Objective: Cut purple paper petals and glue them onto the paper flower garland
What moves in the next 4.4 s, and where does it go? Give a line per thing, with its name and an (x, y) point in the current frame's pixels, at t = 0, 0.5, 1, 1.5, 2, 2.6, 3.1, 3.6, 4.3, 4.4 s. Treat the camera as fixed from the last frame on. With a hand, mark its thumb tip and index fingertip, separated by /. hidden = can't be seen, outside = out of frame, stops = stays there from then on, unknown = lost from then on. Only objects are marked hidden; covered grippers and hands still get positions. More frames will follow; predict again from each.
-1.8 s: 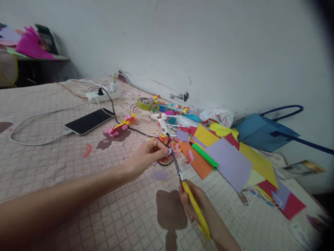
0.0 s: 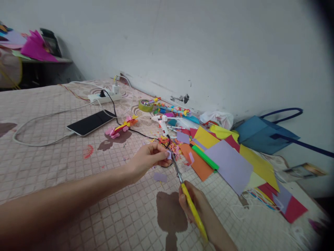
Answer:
scissors with yellow and red handles: (185, 190) (184, 190) (185, 189) (186, 186) (196, 180) (196, 181) (195, 180) (186, 190) stops
small purple paper petal piece: (169, 155) (169, 155) (169, 155) (170, 155) (181, 194) (177, 189) (176, 184) (170, 156) (169, 153) (169, 153)
left hand: (172, 153)/(167, 156) (172, 153)/(167, 156) (172, 154)/(167, 156) (172, 154)/(167, 157) (177, 193)/(183, 203) (182, 190)/(175, 192) (181, 183)/(174, 186) (173, 155)/(168, 158) stops
right hand: (174, 192)/(182, 200) (174, 192)/(181, 200) (175, 194)/(182, 200) (179, 189)/(182, 200) (182, 186)/(183, 191) (180, 184)/(185, 186) (181, 182)/(185, 186) (178, 192)/(180, 202) (173, 192)/(178, 199) (172, 193)/(178, 199)

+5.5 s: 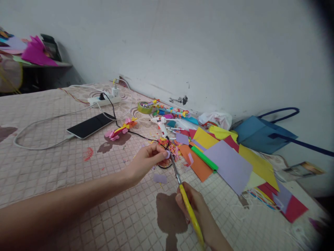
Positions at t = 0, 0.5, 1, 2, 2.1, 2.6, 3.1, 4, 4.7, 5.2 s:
right hand: (175, 191)/(178, 199) (177, 190)/(180, 201) (173, 193)/(181, 203) (173, 196)/(182, 207) (172, 196)/(181, 206) (173, 197)/(180, 207) (173, 197)/(180, 206) (176, 191)/(179, 201) (172, 193)/(179, 202) (173, 193)/(178, 200)

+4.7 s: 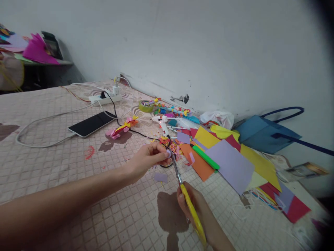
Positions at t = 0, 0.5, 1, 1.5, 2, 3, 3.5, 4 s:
scissors with yellow and red handles: (184, 190) (183, 190) (184, 190) (190, 183) (191, 179) (196, 176) (186, 189) (186, 190)
small purple paper petal piece: (169, 153) (168, 153) (168, 153) (172, 165) (176, 189) (176, 178) (171, 153) (169, 152)
left hand: (171, 154)/(167, 156) (172, 155)/(167, 156) (171, 155)/(167, 157) (175, 166)/(170, 168) (175, 192)/(179, 183) (180, 180)/(174, 182) (173, 155)/(168, 157) (172, 154)/(167, 156)
right hand: (174, 192)/(181, 201) (174, 193)/(180, 200) (174, 192)/(180, 200) (183, 185)/(183, 195) (178, 190)/(182, 187) (183, 181)/(186, 184) (177, 191)/(181, 199) (175, 194)/(182, 199)

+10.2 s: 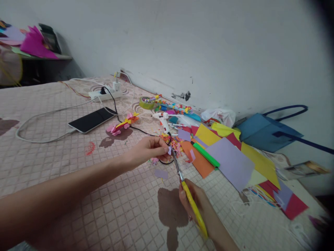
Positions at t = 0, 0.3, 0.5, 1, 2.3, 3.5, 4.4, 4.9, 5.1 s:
scissors with yellow and red handles: (185, 186) (185, 186) (185, 186) (186, 188) (186, 191) (198, 171) (200, 174) (184, 184) (182, 184)
small purple paper petal piece: (170, 151) (169, 151) (169, 150) (166, 151) (162, 157) (178, 174) (177, 172) (172, 151) (171, 150)
left hand: (172, 150)/(168, 152) (172, 151)/(168, 153) (171, 149)/(167, 151) (169, 151)/(165, 152) (165, 158)/(162, 158) (178, 172)/(176, 177) (179, 171)/(174, 173) (172, 152)/(169, 153) (171, 151)/(168, 152)
right hand: (176, 191)/(182, 198) (175, 190)/(182, 198) (176, 190)/(182, 198) (177, 192)/(183, 200) (176, 196)/(184, 203) (178, 179)/(183, 179) (187, 176)/(186, 183) (176, 187)/(178, 198) (173, 187)/(176, 196)

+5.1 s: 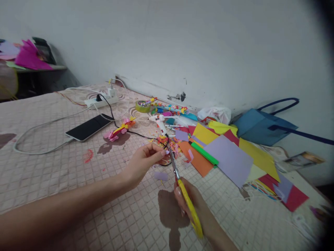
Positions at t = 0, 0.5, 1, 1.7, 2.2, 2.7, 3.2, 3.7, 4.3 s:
scissors with yellow and red handles: (181, 185) (180, 186) (180, 185) (182, 186) (182, 186) (180, 185) (187, 178) (184, 176) (186, 174)
small purple paper petal piece: (167, 152) (167, 151) (166, 151) (167, 151) (167, 150) (166, 150) (156, 134) (141, 146) (156, 166)
left hand: (167, 153)/(164, 154) (167, 152)/(164, 154) (166, 152)/(164, 154) (167, 151)/(164, 153) (166, 151)/(163, 153) (166, 151)/(164, 153) (155, 136)/(152, 138) (142, 143)/(140, 146) (156, 165)/(156, 167)
right hand: (172, 188)/(176, 197) (171, 188)/(176, 196) (171, 189)/(175, 195) (173, 188)/(179, 196) (174, 189)/(178, 198) (171, 187)/(174, 195) (179, 183)/(185, 186) (190, 182)/(191, 174) (160, 167)/(157, 169)

